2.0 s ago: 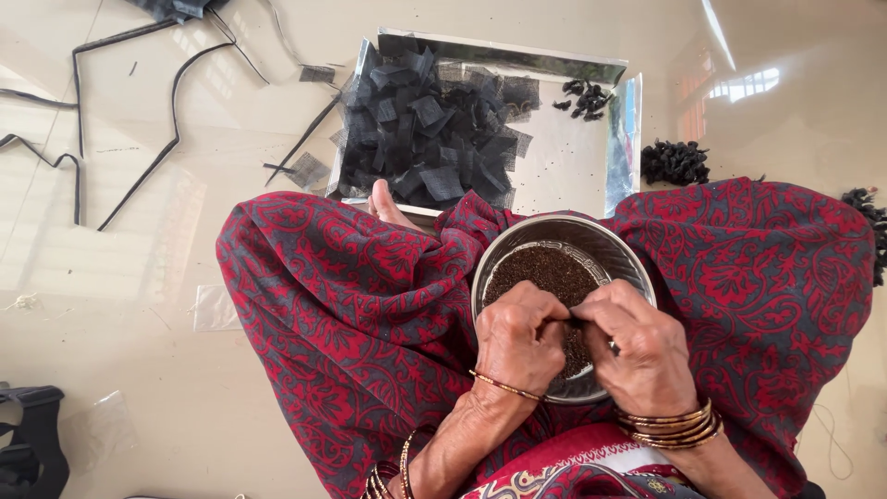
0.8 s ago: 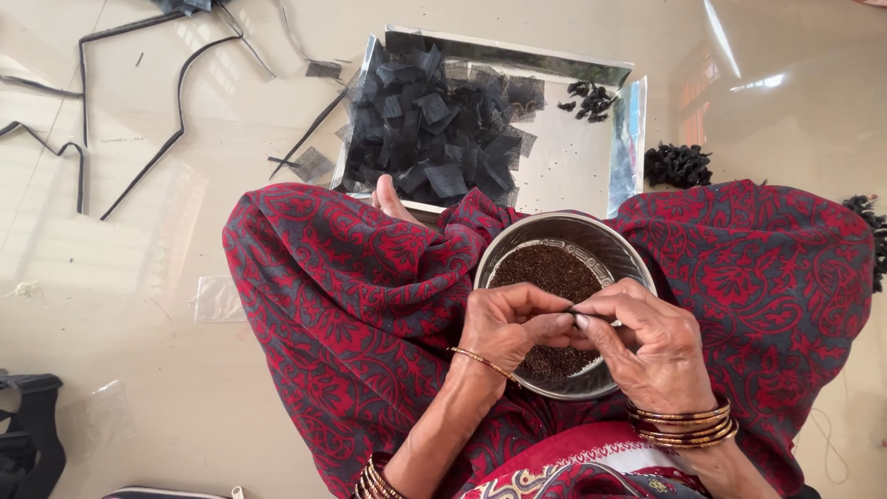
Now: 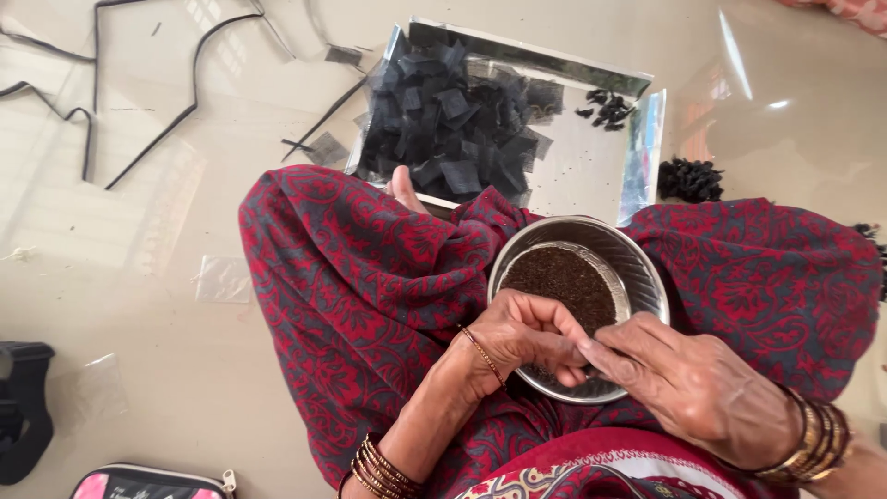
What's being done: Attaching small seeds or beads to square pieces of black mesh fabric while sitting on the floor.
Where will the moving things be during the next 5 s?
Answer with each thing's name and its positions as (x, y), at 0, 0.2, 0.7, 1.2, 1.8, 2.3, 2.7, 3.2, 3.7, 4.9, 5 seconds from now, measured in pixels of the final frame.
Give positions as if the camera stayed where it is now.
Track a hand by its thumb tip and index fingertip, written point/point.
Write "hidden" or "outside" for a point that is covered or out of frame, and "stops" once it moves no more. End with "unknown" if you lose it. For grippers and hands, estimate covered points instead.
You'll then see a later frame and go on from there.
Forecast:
black mesh seed wrap: (585, 349) (590, 361) (603, 358) (576, 351) (598, 372) (605, 372) (599, 387) (613, 377) (593, 359) (610, 378) (607, 369)
left hand: (574, 346)/(575, 342) (578, 360)/(582, 353) (591, 368)/(594, 361) (565, 344)/(572, 345) (586, 389)/(586, 382) (587, 378)/(587, 373) (586, 396)/(592, 393) (585, 405)/(601, 381) (583, 375)/(587, 374) (584, 398)/(597, 382) (582, 383)/(588, 375)
right hand: (632, 384)/(590, 332) (634, 406)/(594, 355) (609, 360)/(615, 355) (616, 393)/(583, 330) (614, 389)/(611, 387) (624, 372)/(622, 359) (654, 440)/(614, 381) (621, 370)/(631, 390) (634, 385)/(623, 332) (622, 370)/(624, 392) (628, 369)/(622, 364)

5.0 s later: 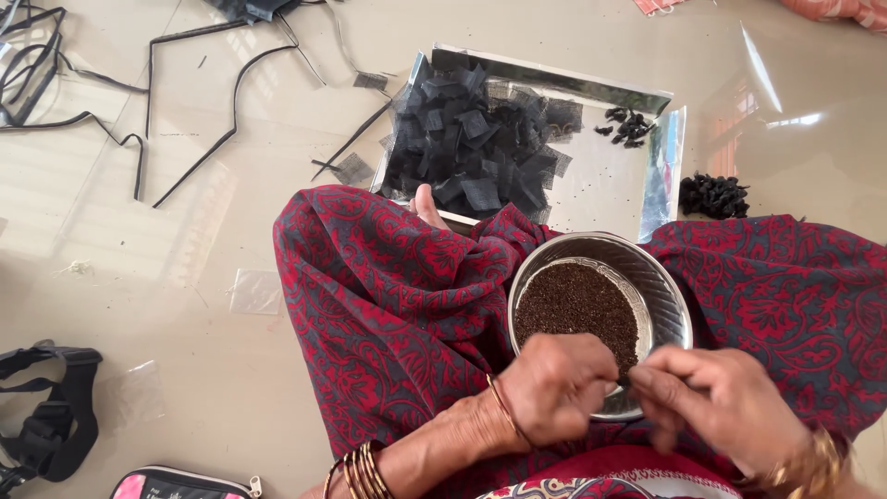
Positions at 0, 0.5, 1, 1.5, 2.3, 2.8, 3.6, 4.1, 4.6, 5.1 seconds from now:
black mesh seed wrap: (624, 378) (615, 395) (619, 391) (607, 398) (603, 361) (609, 365) (603, 143) (614, 151) hidden hidden
black mesh square: (564, 116) (564, 116) (564, 116) (564, 116) (564, 116) (564, 116) (568, 137) (569, 144) (576, 125) (576, 125)
left hand: (598, 392)/(604, 385) (602, 391)/(605, 396) (604, 393)/(605, 394) (596, 395)/(597, 401) (583, 383)/(602, 345) (587, 399)/(614, 354) (594, 140)/(595, 146) (593, 166)/(588, 162) (484, 143)/(477, 145) (472, 199)/(453, 195)
right hand: (646, 379)/(640, 374) (672, 448)/(627, 383) (631, 391)/(634, 393) (658, 444)/(621, 389) (619, 362)/(613, 388) (620, 364)/(616, 395) unknown

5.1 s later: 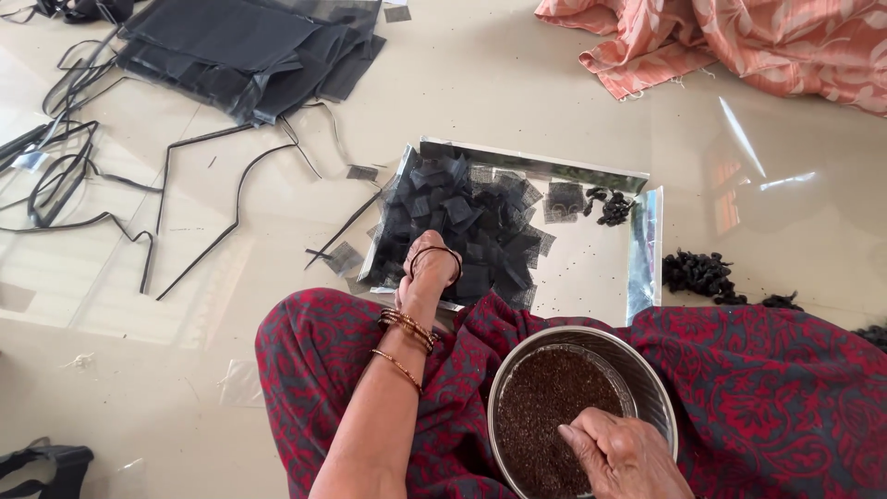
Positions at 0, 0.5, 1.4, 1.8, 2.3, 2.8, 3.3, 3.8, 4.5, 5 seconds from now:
black mesh seed wrap: hidden hidden (548, 357) (546, 359) (560, 399) (567, 404) (564, 409) (568, 418) (574, 413) (569, 406)
left hand: (459, 270)/(442, 267) (460, 268)/(449, 261) (534, 353)/(527, 353) (529, 372)/(539, 344) (555, 406)/(573, 401) (541, 402)/(558, 393) (545, 409)/(558, 402) (549, 403)/(556, 402) (555, 412)/(563, 399) (559, 407)/(560, 403)
right hand: (569, 423)/(590, 446) (572, 429)/(590, 442) (543, 465)/(529, 443) (592, 452)/(576, 428) (588, 422)/(572, 390) (604, 419)/(588, 410) (591, 418)/(584, 413) (595, 418)/(584, 407) (606, 415)/(588, 404) (586, 421)/(578, 404)

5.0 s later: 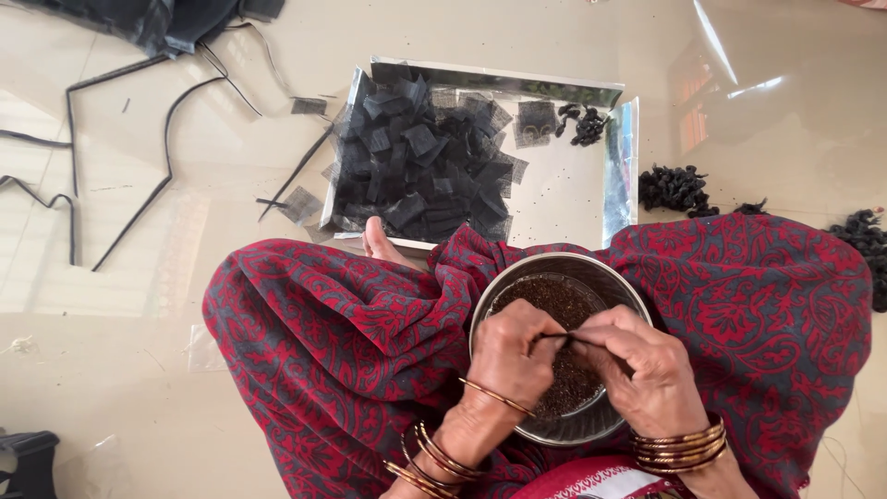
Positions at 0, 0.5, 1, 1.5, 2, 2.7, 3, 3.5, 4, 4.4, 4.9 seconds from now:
black mesh seed wrap: (567, 335) (565, 336) (563, 324) (562, 327) (569, 333) (579, 356) (578, 387) (579, 383) (576, 373) (581, 395) (595, 401)
left hand: (557, 338)/(558, 333) (549, 338)/(553, 336) (549, 325)/(555, 320) (544, 323)/(550, 302) (563, 332)/(570, 321) (557, 343)/(561, 337) (564, 373)/(569, 366) (560, 381)/(564, 375) (558, 379)/(562, 374) (564, 395)/(571, 388) (576, 415)/(575, 404)
right hand: (585, 348)/(576, 332) (579, 346)/(570, 331) (579, 334)/(565, 315) (574, 349)/(561, 332) (581, 334)/(574, 321) (598, 376)/(570, 323) (607, 400)/(554, 353) (588, 399)/(563, 372) (610, 373)/(572, 343) (626, 437)/(586, 384) (601, 394)/(605, 400)

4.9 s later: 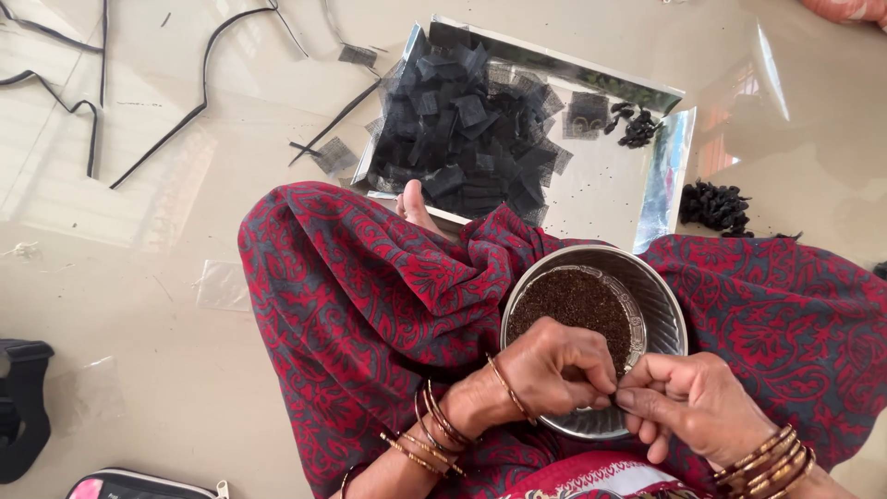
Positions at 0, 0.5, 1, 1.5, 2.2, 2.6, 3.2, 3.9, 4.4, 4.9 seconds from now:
black mesh seed wrap: (614, 398) (611, 385) (612, 379) (623, 383) (597, 385) (590, 401) (624, 387) (599, 404) (603, 398) (613, 391)
left hand: (598, 408)/(599, 398) (597, 378)/(595, 372) (599, 393)/(607, 380) (591, 409)/(608, 392) (580, 395)/(576, 387) (579, 408)/(581, 395) (602, 425)/(604, 405) (587, 402)/(583, 406) (598, 408)/(605, 399) (599, 391)/(600, 391)
right hand: (618, 392)/(620, 399) (626, 412)/(615, 351) (640, 431)/(624, 387) (627, 385)/(627, 397) (635, 427)/(610, 374) (618, 434)/(606, 398) (636, 386)/(646, 412) (646, 441)/(616, 394) (611, 397)/(627, 420) (631, 388)/(631, 399)

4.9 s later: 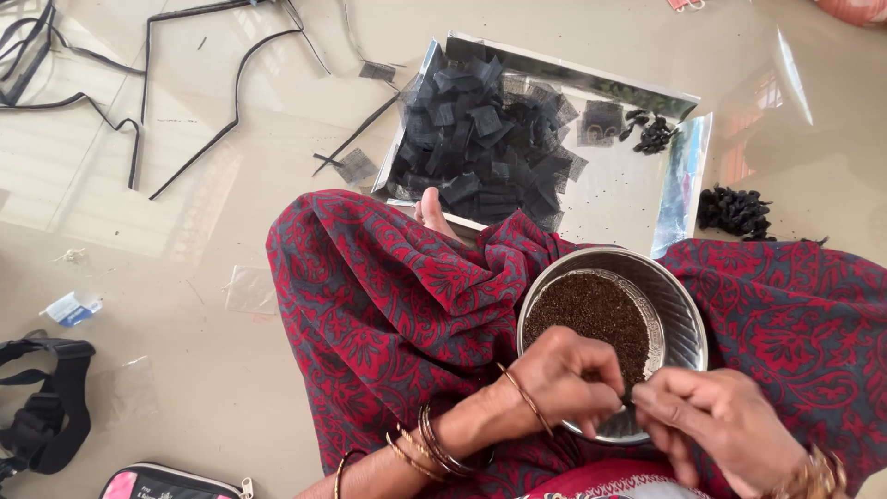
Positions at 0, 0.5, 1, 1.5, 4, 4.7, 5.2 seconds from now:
black mesh seed wrap: (628, 401) (620, 401) (639, 401) (611, 412) (658, 138) hidden hidden
black mesh square: (601, 123) (601, 123) (601, 123) (601, 123) (601, 123) (599, 165) (610, 191)
left hand: (613, 400)/(614, 400) (608, 390)/(609, 391) (614, 431)/(616, 419) (601, 411)/(601, 408) (662, 158)/(658, 164) (575, 180)/(576, 176) (596, 196)/(602, 185)
right hand: (647, 399)/(647, 410) (667, 436)/(635, 384) (646, 402)/(659, 422) (649, 443)/(626, 387) unknown

